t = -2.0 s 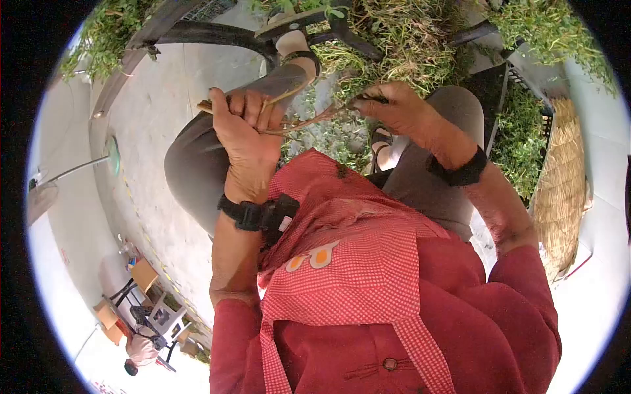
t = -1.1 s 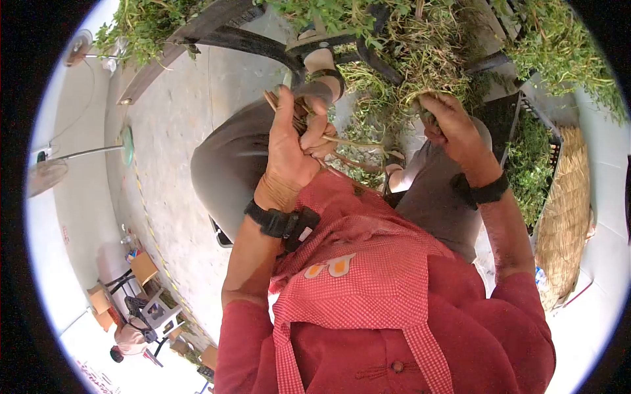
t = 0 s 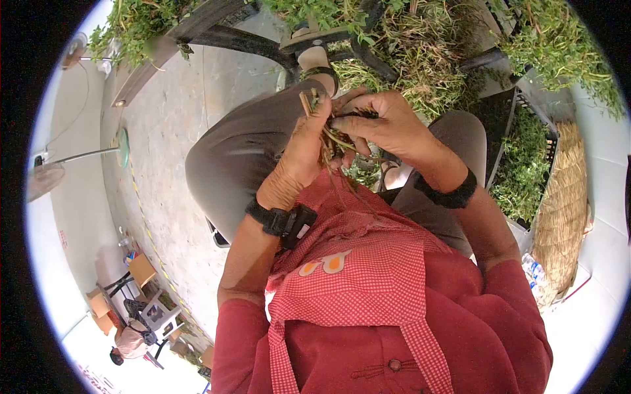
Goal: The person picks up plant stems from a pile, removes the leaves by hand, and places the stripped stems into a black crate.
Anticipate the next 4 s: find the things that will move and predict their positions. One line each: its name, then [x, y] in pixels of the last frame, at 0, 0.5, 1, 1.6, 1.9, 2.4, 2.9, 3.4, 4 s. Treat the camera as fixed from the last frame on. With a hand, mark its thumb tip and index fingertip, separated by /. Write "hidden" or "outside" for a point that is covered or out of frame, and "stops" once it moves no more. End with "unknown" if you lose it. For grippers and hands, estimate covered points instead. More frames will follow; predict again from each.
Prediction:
left hand: [322, 94]/[359, 104] [329, 101]/[350, 116] [342, 118]/[348, 142] [337, 109]/[339, 142] [323, 101]/[350, 97] [320, 93]/[361, 91] [313, 95]/[350, 90] [322, 97]/[352, 102] [311, 94]/[348, 97]
right hand: [338, 124]/[339, 129] [358, 111]/[351, 106] [354, 80]/[353, 85] [343, 100]/[343, 107] [439, 82]/[433, 87] [531, 127]/[530, 122] [355, 140]/[357, 128] [390, 108]/[384, 114] [379, 123]/[375, 132]

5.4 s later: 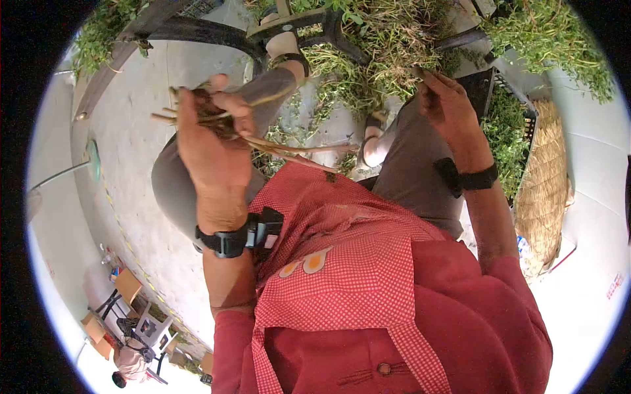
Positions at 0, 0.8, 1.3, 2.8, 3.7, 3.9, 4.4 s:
bunch of stripped plant stems: [235, 130] [245, 136] [150, 161] [166, 213] [188, 222] [187, 226] hidden
left hand: [186, 94]/[221, 78] [198, 94]/[240, 84] [84, 156]/[105, 129] [150, 209]/[169, 198] [195, 212]/[202, 210] [190, 212]/[202, 209] unknown
right hand: [428, 74]/[419, 72] [479, 99]/[475, 99] [468, 122]/[479, 107] [456, 124]/[470, 104] [409, 116]/[421, 94] [398, 115]/[412, 91] [414, 117]/[425, 89]

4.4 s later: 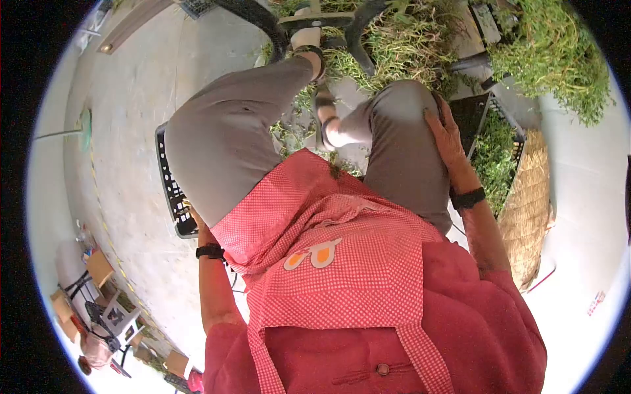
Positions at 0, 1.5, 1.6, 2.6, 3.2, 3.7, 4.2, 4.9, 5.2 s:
bunch of stripped plant stems: hidden hidden [162, 185] hidden hidden [205, 194] [206, 189] [207, 186] hidden
right hand: [425, 116]/[434, 96] [423, 141]/[423, 121] [426, 145]/[427, 125] [427, 133]/[424, 127] [444, 149]/[444, 135] [410, 111]/[420, 98] [418, 106]/[427, 100] [417, 108]/[425, 99] [423, 118]/[418, 99]

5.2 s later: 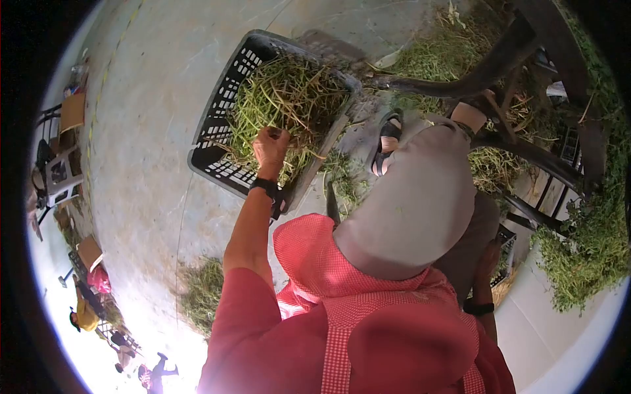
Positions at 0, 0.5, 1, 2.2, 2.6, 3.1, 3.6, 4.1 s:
forked brownish plant stem: hidden [257, 122] [230, 124] [480, 148] [454, 123] [284, 125] [278, 133] [268, 142]
left hand: [285, 131]/[278, 131] [257, 116]/[260, 114] [234, 117]/[240, 117] [430, 244]/[433, 223] [421, 170]/[428, 141] [277, 126]/[304, 120] [272, 145]/[301, 126] [241, 142]/[276, 125]
right hand: [486, 247]/[494, 234] [491, 241]/[495, 233] [501, 181]/[500, 161] [459, 164]/[435, 143] [448, 168]/[432, 171] [461, 147]/[435, 122] [457, 142]/[424, 111] [365, 213]/[363, 178]

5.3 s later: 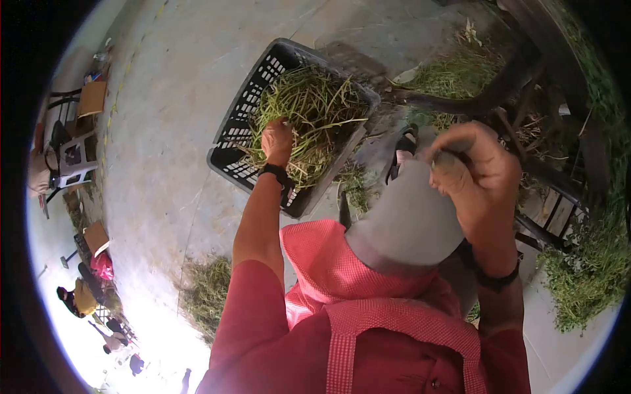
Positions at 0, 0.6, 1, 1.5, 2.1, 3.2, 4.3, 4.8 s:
thin curved green stem: hidden [273, 120] [282, 120] [440, 229] [552, 247] [544, 234] [419, 96] hidden
left hand: [289, 123]/[287, 118] [282, 118]/[280, 119] [279, 121]/[280, 113] [423, 261]/[414, 214] [547, 256]/[547, 247] [547, 244]/[541, 242] [421, 116]/[425, 101] [278, 131]/[276, 127]
right hand: [428, 155]/[430, 152] [431, 145]/[431, 144] [431, 148]/[421, 142] [479, 272]/[444, 258] [547, 266]/[532, 261] [543, 243]/[531, 243] [484, 208]/[484, 201] [472, 205]/[467, 200]

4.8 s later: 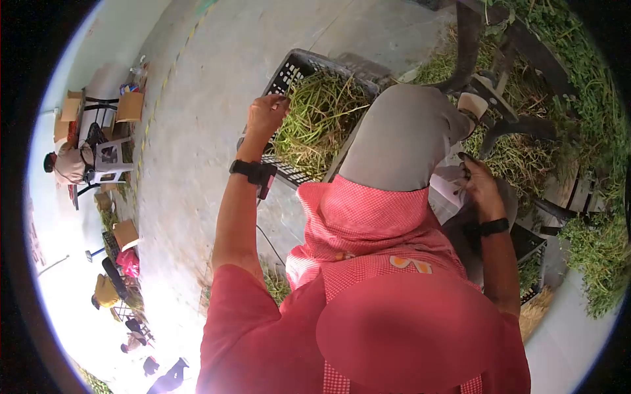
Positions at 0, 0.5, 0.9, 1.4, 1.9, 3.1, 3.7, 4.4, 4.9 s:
left hand: [288, 100]/[288, 100] [286, 102]/[284, 98] [320, 93]/[323, 87] [388, 109]/[388, 94] [410, 161]/[424, 143] [426, 207]/[445, 200] [418, 188]/[440, 152] [414, 165]/[427, 143] [415, 163]/[427, 145]
right hand: [465, 158]/[461, 157] [495, 156]/[484, 158] [553, 216]/[537, 205] [539, 301]/[539, 296] [507, 263]/[504, 258] [591, 265]/[584, 261] [558, 221]/[557, 215] unknown

